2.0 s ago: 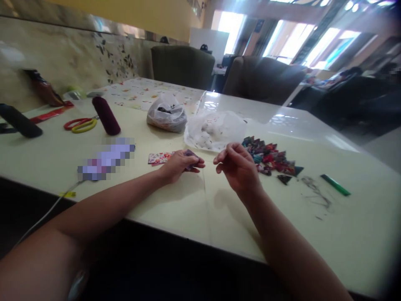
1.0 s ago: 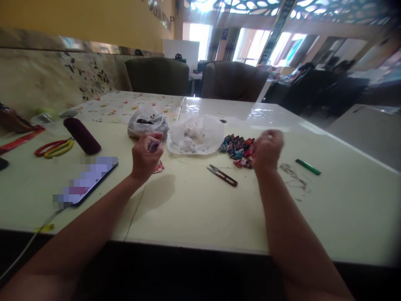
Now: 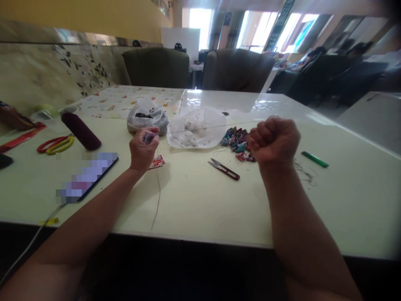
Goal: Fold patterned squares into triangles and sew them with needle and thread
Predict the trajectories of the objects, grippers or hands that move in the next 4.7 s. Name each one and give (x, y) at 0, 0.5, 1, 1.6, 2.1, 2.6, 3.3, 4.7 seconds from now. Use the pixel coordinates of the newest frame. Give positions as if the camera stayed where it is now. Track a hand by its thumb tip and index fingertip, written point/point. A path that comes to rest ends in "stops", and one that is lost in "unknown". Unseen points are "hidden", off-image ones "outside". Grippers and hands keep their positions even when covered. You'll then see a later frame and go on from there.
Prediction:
purple patterned fabric square: (149, 137) (135, 132) (174, 159) (166, 151) (162, 148) (179, 164) (170, 157) (168, 156)
needle with thread: (210, 127) (205, 133) (186, 169) (182, 170) (185, 184) (187, 191) stops
left hand: (157, 136)/(156, 139) (144, 130)/(145, 127) (182, 155)/(182, 157) (175, 148)/(174, 150) (171, 145)/(171, 146) (186, 161)/(188, 162) (177, 154)/(180, 153) (177, 152)/(175, 151)
right hand: (271, 113)/(269, 128) (270, 117)/(270, 131) (185, 161)/(181, 161) (188, 187)/(193, 189) (193, 206)/(193, 206) (184, 166)/(184, 170) (182, 191)/(186, 194) (185, 199)/(190, 200)

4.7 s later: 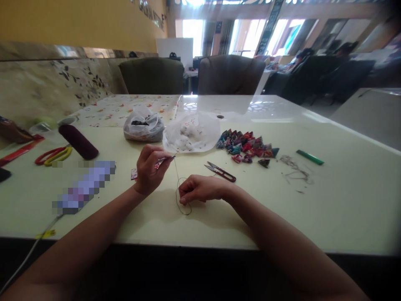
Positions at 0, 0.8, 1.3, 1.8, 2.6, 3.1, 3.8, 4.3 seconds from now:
purple patterned fabric square: (163, 162) (172, 170) (174, 173) (173, 170) (176, 174) (179, 177) (172, 165) (174, 167)
left hand: (171, 158)/(169, 157) (180, 167)/(178, 166) (183, 170)/(182, 170) (182, 168)/(180, 168) (183, 170)/(182, 172) (184, 173)/(186, 176) (184, 166)/(175, 165) (183, 165)/(175, 159)
right hand: (181, 204)/(187, 205) (184, 163)/(188, 168) (183, 164)/(188, 168) (184, 163)/(192, 167) (183, 164)/(187, 168) (184, 165)/(189, 170) (184, 162)/(189, 164) (187, 158)/(190, 163)

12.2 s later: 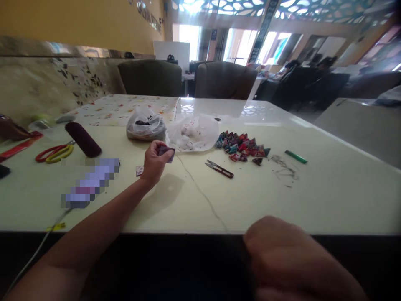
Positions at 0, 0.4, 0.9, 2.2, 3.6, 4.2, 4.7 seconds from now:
purple patterned fabric square: (166, 154) (172, 158) (177, 161) stops
left hand: (174, 151)/(165, 147) (180, 156)/(170, 152) (183, 158)/(174, 156) (184, 159)/(183, 161) stops
right hand: (231, 273)/(245, 287) (194, 162)/(195, 165) (184, 158)/(187, 160) (192, 159)/(194, 162) (192, 160)/(191, 164) stops

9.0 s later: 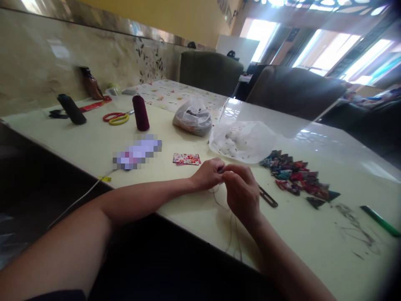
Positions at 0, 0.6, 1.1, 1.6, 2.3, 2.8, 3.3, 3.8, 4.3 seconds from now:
purple patterned fabric square: (221, 171) (210, 151) (208, 147) (210, 147) (208, 149) (206, 148) (215, 153) (219, 158) (221, 156)
needle with thread: (229, 217) hidden hidden (261, 209) (220, 179) (222, 193) (224, 203) (226, 206) (229, 207)
left hand: (227, 176)/(221, 176) (214, 149)/(213, 150) (212, 145)/(210, 146) (215, 146)/(212, 148) (215, 146)/(211, 147) (213, 143)/(209, 145) (222, 151)/(217, 153) (227, 157)/(222, 159) (227, 157)/(221, 159)

